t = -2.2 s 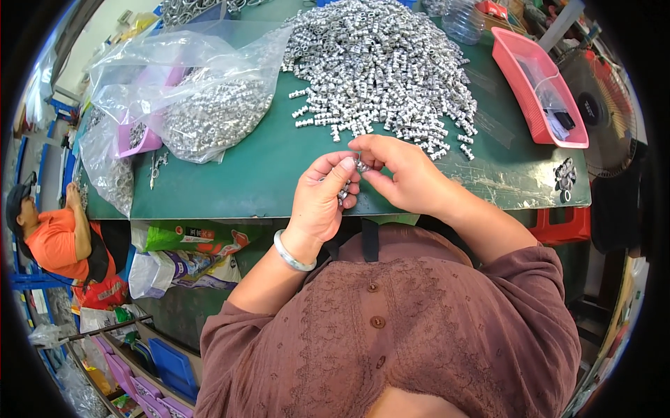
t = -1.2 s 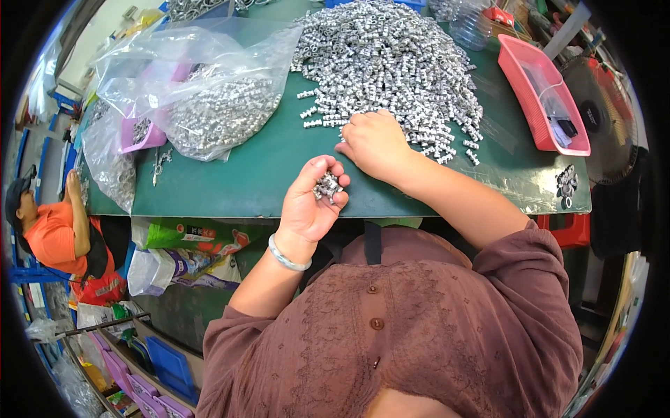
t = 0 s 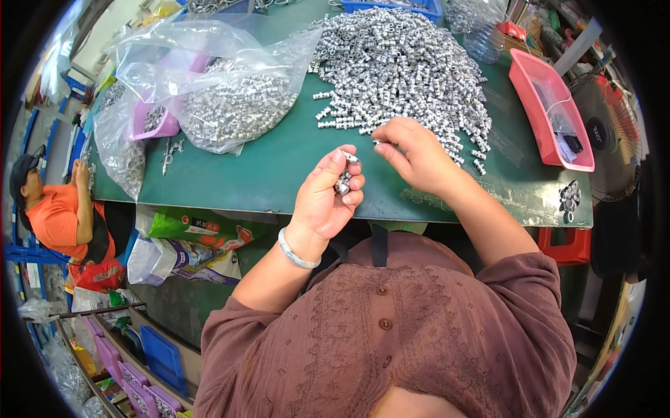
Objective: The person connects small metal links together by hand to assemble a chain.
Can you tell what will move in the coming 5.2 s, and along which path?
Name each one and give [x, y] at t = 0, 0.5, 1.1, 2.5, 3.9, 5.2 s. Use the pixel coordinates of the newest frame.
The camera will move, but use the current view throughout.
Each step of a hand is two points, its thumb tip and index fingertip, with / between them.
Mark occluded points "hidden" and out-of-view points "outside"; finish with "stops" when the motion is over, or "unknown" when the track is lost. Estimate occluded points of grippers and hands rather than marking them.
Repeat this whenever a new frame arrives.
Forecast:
handful of small metal links: [342, 184] [336, 180] [351, 187] [353, 185] [359, 186] [346, 182]
left hand: [338, 153]/[349, 150] [328, 152]/[341, 158] [356, 160]/[358, 152] [354, 157]/[358, 148] [358, 159]/[362, 150] [350, 161]/[349, 148]

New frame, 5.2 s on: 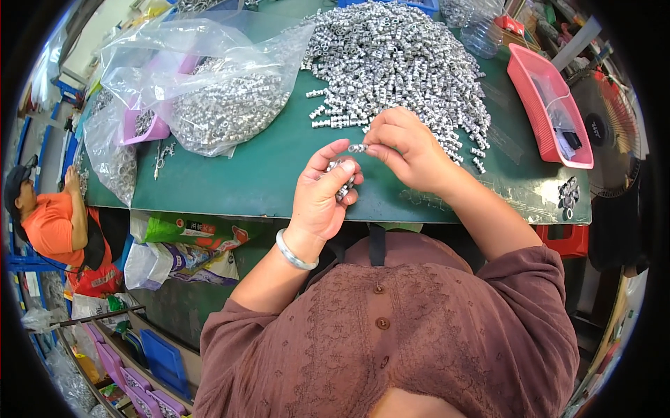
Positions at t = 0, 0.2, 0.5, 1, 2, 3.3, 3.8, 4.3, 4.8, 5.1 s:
handful of small metal links: [343, 184] [349, 185] [346, 179] [337, 178] [349, 182] [351, 186] [349, 178] [345, 178] [307, 133] [211, 34]
small metal link: [358, 148] [357, 156] [343, 157] hidden hidden hidden hidden hidden hidden hidden
small metal link: hidden hidden hidden [371, 148] [349, 160] hidden hidden hidden hidden hidden
small metal link: hidden hidden hidden hidden [380, 137] [363, 161] hidden hidden hidden hidden
left hand: [347, 162]/[346, 148] [349, 160]/[351, 146] [333, 151]/[346, 151] [316, 149]/[340, 150] [337, 155]/[347, 151] [349, 156]/[357, 148] [334, 148]/[349, 151] [368, 178]/[361, 170] [343, 125]/[332, 114] [222, 41]/[210, 30]
right hand: [373, 150]/[374, 145] [373, 160]/[374, 154] [384, 133]/[376, 116] [382, 150]/[377, 142] [387, 145]/[383, 133] [379, 160]/[371, 156] [401, 148]/[404, 141] [401, 149]/[405, 147] [400, 150]/[400, 144] [397, 142]/[395, 134]

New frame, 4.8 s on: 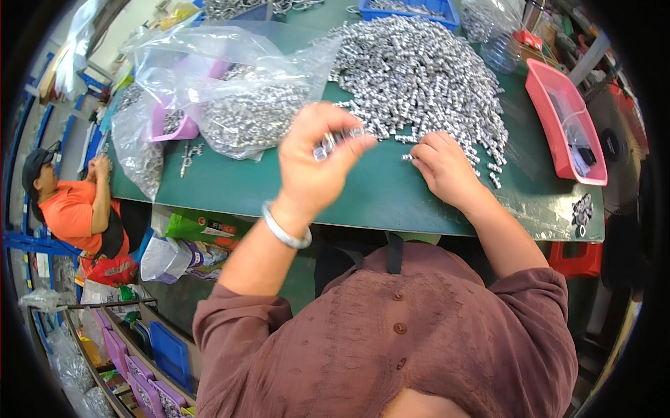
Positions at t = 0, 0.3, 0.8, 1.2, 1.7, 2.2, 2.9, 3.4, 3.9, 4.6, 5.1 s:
handful of small metal links: [331, 143] [240, 44] hidden hidden hidden hidden hidden hidden hidden hidden hidden
small metal link: [407, 157] [406, 148] [407, 161] [404, 166] [393, 187] hidden hidden hidden hidden hidden hidden
small metal link: hidden hidden hidden hidden hidden [437, 159] [414, 176] hidden hidden hidden hidden
small metal link: hidden hidden hidden hidden hidden hidden hidden [431, 164] [429, 183] [415, 179] hidden
left hand: [365, 137]/[354, 127] [250, 51]/[239, 40] [401, 169]/[398, 148] [400, 174]/[399, 159] [390, 170]/[395, 170] [406, 176]/[408, 170] [404, 170]/[415, 168] [398, 175]/[406, 173] [422, 183]/[425, 172] [404, 173]/[411, 175] [407, 178]/[413, 168]
right hand: [418, 162]/[418, 156] [415, 155]/[414, 147] [417, 165]/[416, 156] [437, 159]/[440, 141] [450, 171]/[449, 159] [439, 162]/[442, 155] [454, 188]/[455, 178] [439, 167]/[438, 159] [433, 179]/[430, 180] [451, 185]/[453, 171] [450, 178]/[449, 173]

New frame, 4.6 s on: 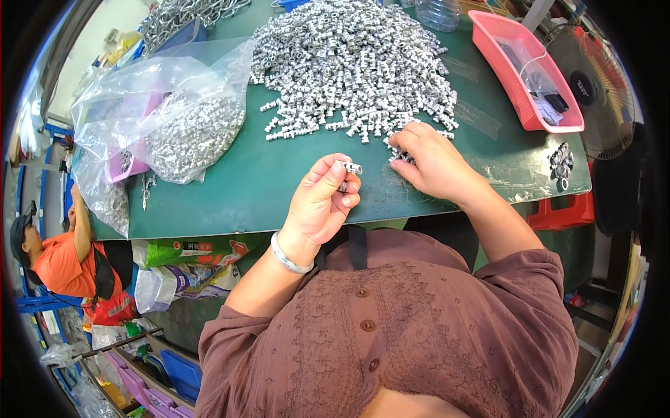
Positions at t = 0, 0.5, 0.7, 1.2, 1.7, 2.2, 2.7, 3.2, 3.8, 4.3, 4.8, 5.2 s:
handful of small metal links: [342, 185] [348, 184] [349, 182] [348, 189] [354, 197] [351, 187] [340, 182] [350, 192] [360, 194] [357, 183] [361, 184] [355, 193]
small metal link: hidden [380, 154] [372, 165] [357, 168] hidden hidden hidden hidden hidden hidden hidden hidden
small metal link: hidden hidden hidden [397, 163] [390, 158] [381, 164] [374, 168] [364, 168] hidden hidden hidden hidden
small metal link: hidden hidden hidden hidden hidden hidden hidden hidden [407, 163] [403, 165] [390, 174] [377, 170]
left hand: [337, 164]/[345, 164] [343, 167]/[349, 156] [355, 167]/[363, 160] [345, 164]/[357, 162] [362, 171]/[369, 167] [368, 172]/[371, 169] [366, 174]/[360, 164] [351, 166]/[357, 163] [364, 172]/[369, 166] [379, 177]/[380, 169] [388, 180]/[387, 167] [363, 171]/[371, 160]
right hand: [399, 164]/[399, 149] [395, 157]/[393, 152] [388, 164]/[385, 158] [403, 169]/[401, 158] [401, 155]/[397, 150] [397, 162]/[391, 158] [389, 174]/[383, 165] [413, 153]/[410, 140] [417, 164]/[416, 157] [416, 160]/[415, 158] [405, 173]/[407, 166] [426, 173]/[422, 164]

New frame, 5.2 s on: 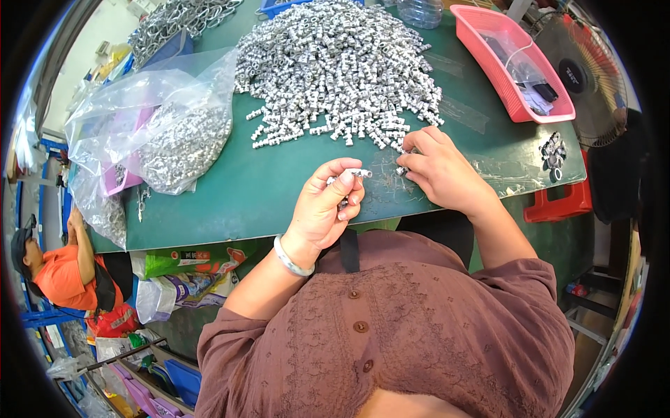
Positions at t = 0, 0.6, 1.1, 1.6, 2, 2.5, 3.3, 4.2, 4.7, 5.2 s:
handful of small metal links: [340, 196] [341, 197] [332, 190] [345, 198] [342, 196] [332, 196] [306, 165] [328, 191] [333, 189] [343, 197]
small metal link: hidden [401, 157] [359, 172] [358, 174] [358, 172] hidden hidden hidden hidden hidden
small metal link: hidden hidden hidden hidden hidden hidden [341, 131] [335, 162] hidden hidden
left hand: [347, 174]/[354, 162] [343, 171]/[352, 167] [343, 171]/[349, 167] [346, 168]/[356, 170] [347, 168]/[354, 168] [330, 167]/[340, 160] [327, 149]/[329, 130] [326, 157]/[335, 158] [325, 165]/[338, 163] [350, 172]/[354, 169]
right hand: [412, 172]/[407, 163] [404, 165]/[399, 156] [375, 177]/[369, 174] [369, 180]/[365, 178] [369, 182]/[367, 180] [353, 116]/[356, 122] [357, 128]/[345, 122] [392, 156]/[388, 141] [402, 160]/[404, 145] [414, 159]/[413, 153]

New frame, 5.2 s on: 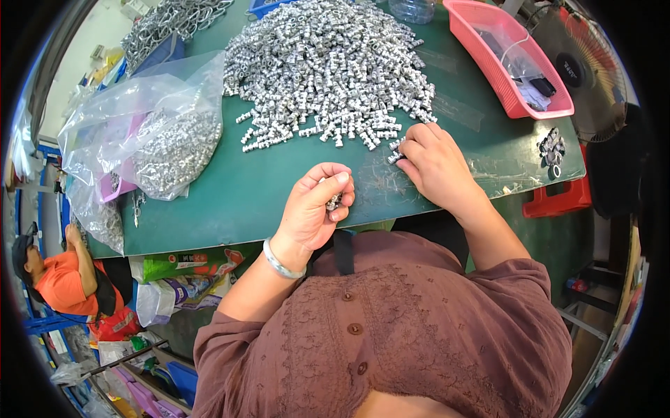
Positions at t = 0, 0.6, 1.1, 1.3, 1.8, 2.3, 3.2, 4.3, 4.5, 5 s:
handful of small metal links: [334, 201] [339, 188] [344, 204] [346, 204] [343, 196] [352, 199] [344, 197] [346, 198] [334, 186] [344, 193]
small metal link: [395, 158] [380, 170] [365, 177] [366, 178] hidden hidden hidden hidden hidden hidden
small metal link: hidden hidden [415, 158] [415, 162] [411, 159] [379, 175] hidden hidden hidden hidden
small metal link: hidden hidden hidden hidden hidden hidden [398, 156] [367, 172] [367, 177] [359, 184]
left hand: [341, 174]/[345, 171] [364, 182]/[365, 169] [352, 177]/[360, 167] [351, 175]/[362, 167] [342, 171]/[352, 173] [364, 175]/[371, 167] [340, 167]/[354, 168] [353, 175]/[362, 166] [354, 179]/[359, 168] [348, 176]/[350, 169]
right hand: [408, 159]/[406, 153] [395, 174]/[397, 165] [414, 169]/[415, 154] [416, 170]/[416, 154] [415, 166]/[415, 153] [389, 181]/[387, 151] [405, 159]/[404, 150] [394, 147]/[391, 134] [396, 149]/[393, 140] [393, 156]/[393, 147]

